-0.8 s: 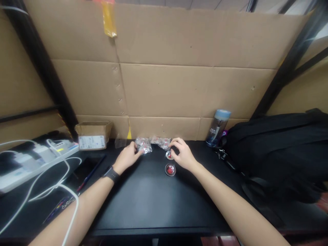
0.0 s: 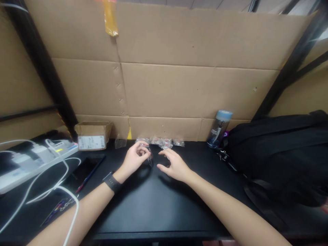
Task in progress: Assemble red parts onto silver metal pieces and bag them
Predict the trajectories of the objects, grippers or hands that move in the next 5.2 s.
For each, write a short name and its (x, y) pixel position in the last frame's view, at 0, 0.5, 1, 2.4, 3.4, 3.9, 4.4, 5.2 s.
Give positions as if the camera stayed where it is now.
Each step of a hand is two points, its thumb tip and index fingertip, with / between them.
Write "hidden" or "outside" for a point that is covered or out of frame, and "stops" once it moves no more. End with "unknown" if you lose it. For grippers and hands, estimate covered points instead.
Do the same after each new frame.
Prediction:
clear plastic bag: (147, 154) (154, 160) (155, 159) (155, 162) (151, 152) (119, 132) (122, 139) (122, 143)
silver metal disc with red center: (143, 151) hidden hidden (153, 163) (165, 165) stops
left hand: (150, 153)/(148, 146) (151, 159)/(159, 152) (160, 162)/(157, 147) (147, 155)/(148, 149) (144, 145)/(141, 139) (111, 134)/(112, 130) (118, 140)/(118, 135) (124, 143)/(127, 137)
right hand: (159, 166)/(158, 156) (158, 167)/(157, 160) (158, 163)/(160, 157) (171, 162)/(164, 161) (172, 159)/(168, 159) (172, 158)/(168, 157) (171, 158)/(168, 157) (170, 161)/(166, 159)

